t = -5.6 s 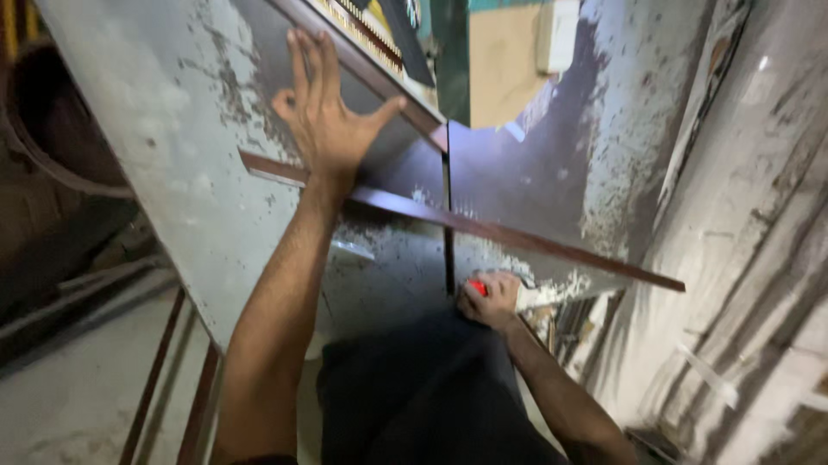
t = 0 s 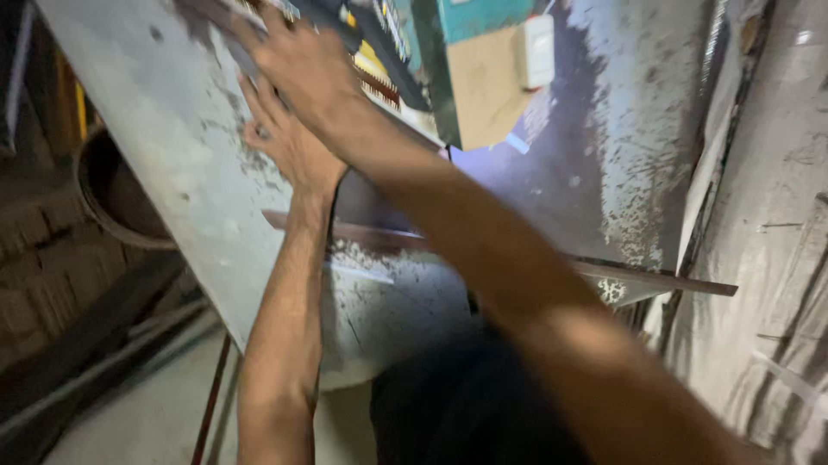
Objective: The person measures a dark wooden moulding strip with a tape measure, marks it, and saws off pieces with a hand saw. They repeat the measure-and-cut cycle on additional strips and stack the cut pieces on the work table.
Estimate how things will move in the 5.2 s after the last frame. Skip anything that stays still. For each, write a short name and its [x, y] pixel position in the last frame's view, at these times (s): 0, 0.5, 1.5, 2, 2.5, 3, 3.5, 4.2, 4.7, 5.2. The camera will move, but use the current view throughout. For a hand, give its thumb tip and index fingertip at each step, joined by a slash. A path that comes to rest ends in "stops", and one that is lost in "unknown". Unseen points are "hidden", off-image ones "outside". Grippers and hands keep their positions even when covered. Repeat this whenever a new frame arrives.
brown mitred moulding strip: [323, 84] [329, 267] [352, 331] stops
brown moulding strip with dark back: [569, 267] [569, 267] [637, 227] [617, 119] [616, 32] [540, 84] [537, 87] [523, 82] [529, 90] [556, 201]
left hand: [370, 110]/[289, 66] [363, 243]/[347, 244] [405, 271]/[389, 254] [450, 270]/[449, 256] [462, 195]/[456, 186] [424, 185]/[420, 171] [427, 186]/[421, 173] [421, 184]/[416, 182] [406, 182]/[403, 187] [528, 280]/[504, 241]

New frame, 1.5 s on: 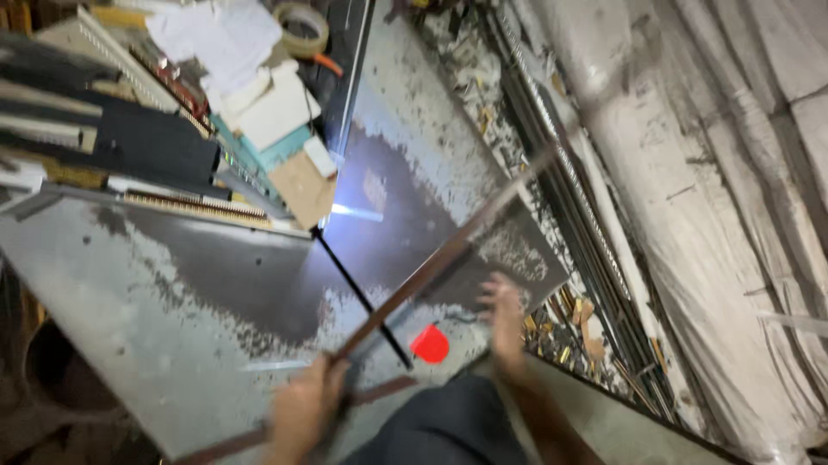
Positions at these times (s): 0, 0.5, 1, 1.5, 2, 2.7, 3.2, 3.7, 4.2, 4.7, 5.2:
brown moulding strip with dark back: [459, 242] [397, 182] [370, 138] [343, 182] [339, 185] [332, 185] [340, 189] [397, 248] [318, 259] [292, 253] [203, 255]
left hand: [344, 364]/[326, 354] [370, 341]/[370, 331] [358, 278]/[356, 274] [328, 283]/[321, 274] [331, 283]/[322, 275] [327, 283]/[321, 283] [316, 288]/[314, 292] [432, 321]/[399, 298] [241, 242]/[174, 243] [204, 250]/[133, 235] [234, 257]/[142, 238]
right hand: [492, 289]/[484, 272] [400, 207]/[415, 185] [367, 134]/[382, 108] [336, 204]/[347, 135] [335, 189]/[340, 137] [336, 196]/[350, 131] [346, 206]/[345, 138] [426, 290]/[422, 265] [481, 293]/[473, 271] [449, 295]/[445, 273] [443, 285]/[440, 267]

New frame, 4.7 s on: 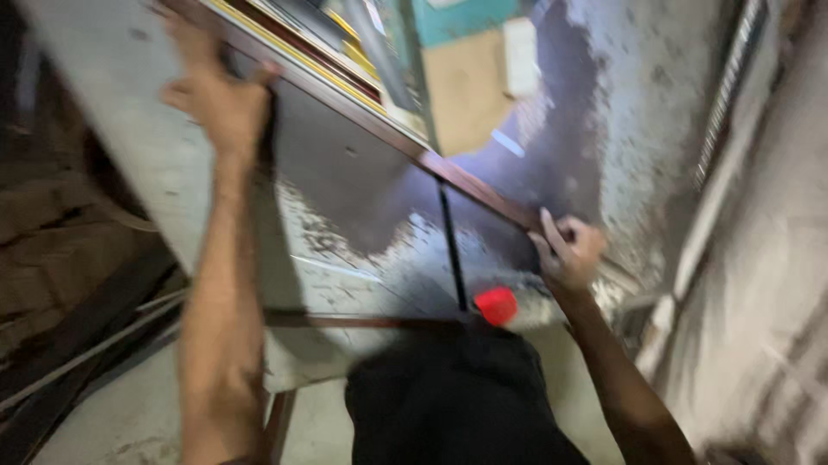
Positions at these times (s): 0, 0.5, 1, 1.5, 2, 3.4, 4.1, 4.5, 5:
brown moulding strip with dark back: [408, 146] [295, 101] [327, 296] stops
shorter brown and black moulding piece: hidden [550, 229] [570, 256] [505, 196] [502, 157] [325, 155] [298, 170] [341, 256] [408, 261]
left hand: [280, 68]/[197, 10] [318, 99]/[211, 26] [369, 265]/[358, 243] [419, 246]/[419, 238] [396, 236]/[387, 233] [305, 137]/[217, 87] [318, 176]/[297, 136] [361, 248]/[365, 238] [355, 318]/[351, 314]
right hand: [531, 238]/[543, 214] [532, 226]/[543, 208] [531, 227]/[516, 216] [492, 160]/[500, 139] [498, 152]/[511, 104] [514, 252]/[516, 241] [530, 243]/[531, 234] [480, 299]/[487, 277] [452, 290]/[460, 264]

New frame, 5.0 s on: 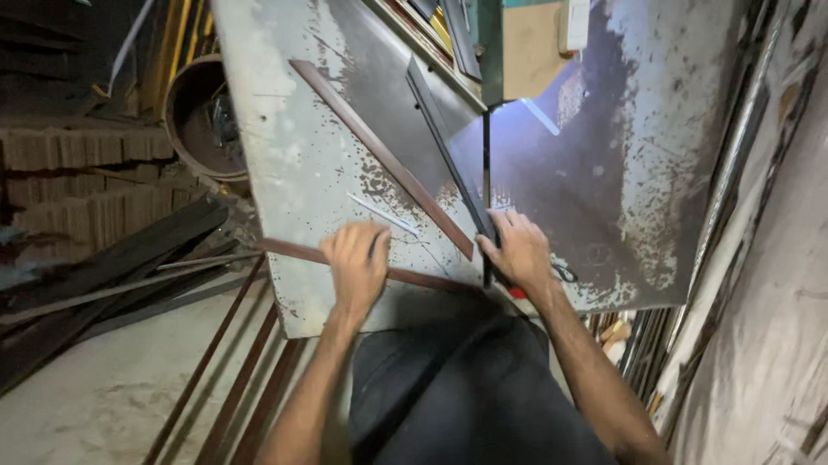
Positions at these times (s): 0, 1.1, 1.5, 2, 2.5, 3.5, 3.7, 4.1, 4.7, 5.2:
red tape measure: [517, 293] [517, 293] [512, 256] [540, 327] [596, 376] [570, 446] [570, 449] [751, 454] outside outside
brown moulding strip with dark back: [380, 154] [302, 276] [213, 408] [497, 339] [438, 405] outside outside [393, 331] [387, 325] [387, 308]
shorter brown and black moulding piece: [453, 165] [460, 150] stops
left hand: [386, 235]/[384, 229] [192, 238]/[226, 198] [215, 337]/[207, 302] [492, 302]/[473, 286] [408, 302]/[403, 281] [375, 443]/[434, 361] [350, 433]/[412, 369] [121, 384]/[164, 362] [122, 346]/[158, 339] [138, 322]/[145, 324]
right hand: [479, 236]/[491, 212] [430, 284]/[421, 268] [499, 264]/[499, 219] [513, 306]/[500, 268] [529, 330]/[534, 308] [518, 395]/[514, 375] [519, 399]/[517, 377] [666, 418]/[677, 404] [703, 447]/[718, 434] [713, 450]/[728, 436]

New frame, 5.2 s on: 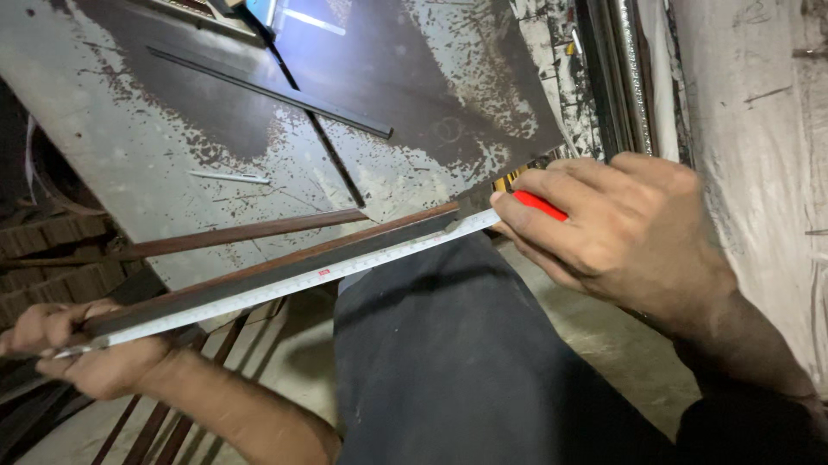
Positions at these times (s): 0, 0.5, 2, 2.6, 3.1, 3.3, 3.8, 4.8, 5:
red tape measure: [540, 207] [504, 226] [493, 151] [460, 167] stops
brown moulding strip with dark back: [278, 270] [290, 257] [243, 253] stops
left hand: [22, 359]/[24, 356] [160, 307]/[174, 295] [242, 298]/[235, 300] [236, 377]/[251, 420] [221, 398]/[234, 374] [221, 406]/[231, 380] [158, 437]/[223, 381] [333, 211]/[331, 205] [343, 245]/[346, 237]
right hand: [503, 225]/[508, 204] [484, 229]/[478, 212] [478, 153]/[492, 124] [395, 154]/[392, 144] [437, 197]/[432, 189] [438, 200]/[432, 192] [396, 272]/[380, 248] [389, 40]/[417, 7] outside

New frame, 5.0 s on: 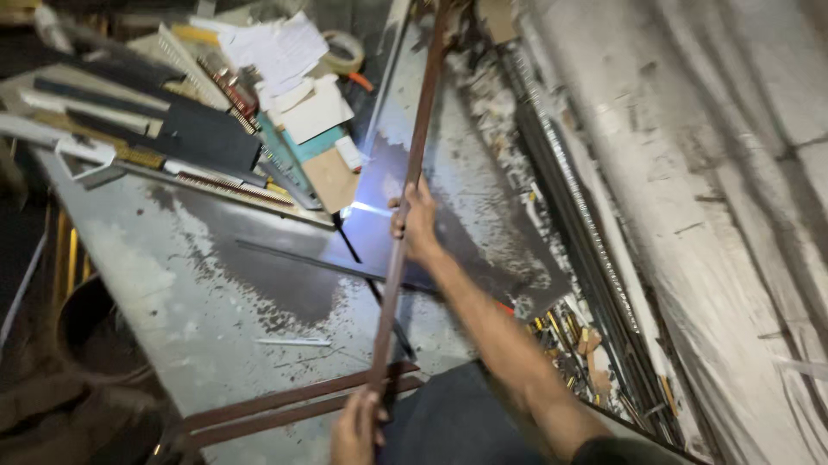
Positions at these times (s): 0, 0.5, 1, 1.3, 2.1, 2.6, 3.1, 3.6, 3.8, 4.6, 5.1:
red tape measure: [506, 310] [506, 310] [506, 310] [506, 310] [506, 310] [506, 310] [506, 310] [506, 310] [506, 310] [505, 347] [481, 336]
shorter brown and black moulding piece: [334, 265] [319, 267] [503, 224] [371, 133] hidden hidden hidden hidden hidden hidden hidden
long brown moulding strip: [415, 168] [374, 197] [362, 201] [366, 197] [347, 173] [343, 183] [348, 184] [345, 187] [348, 187] [393, 172] [422, 239]
left hand: [369, 393]/[369, 383] [352, 374]/[361, 380] [347, 368]/[356, 370] [350, 364]/[353, 362] [351, 294]/[339, 275] [344, 278]/[338, 270] [344, 282]/[340, 280] [337, 279]/[334, 281] [334, 282]/[331, 287] [500, 356]/[500, 332] [364, 308]/[343, 306]
right hand: [411, 183]/[418, 165] [406, 303]/[409, 278] [575, 288]/[573, 283] [435, 185]/[425, 162] [365, 221]/[378, 174] [368, 200]/[371, 153] [366, 210]/[375, 184] [359, 211]/[370, 181] [358, 213]/[369, 178] [426, 211]/[418, 192] [400, 286]/[407, 280]

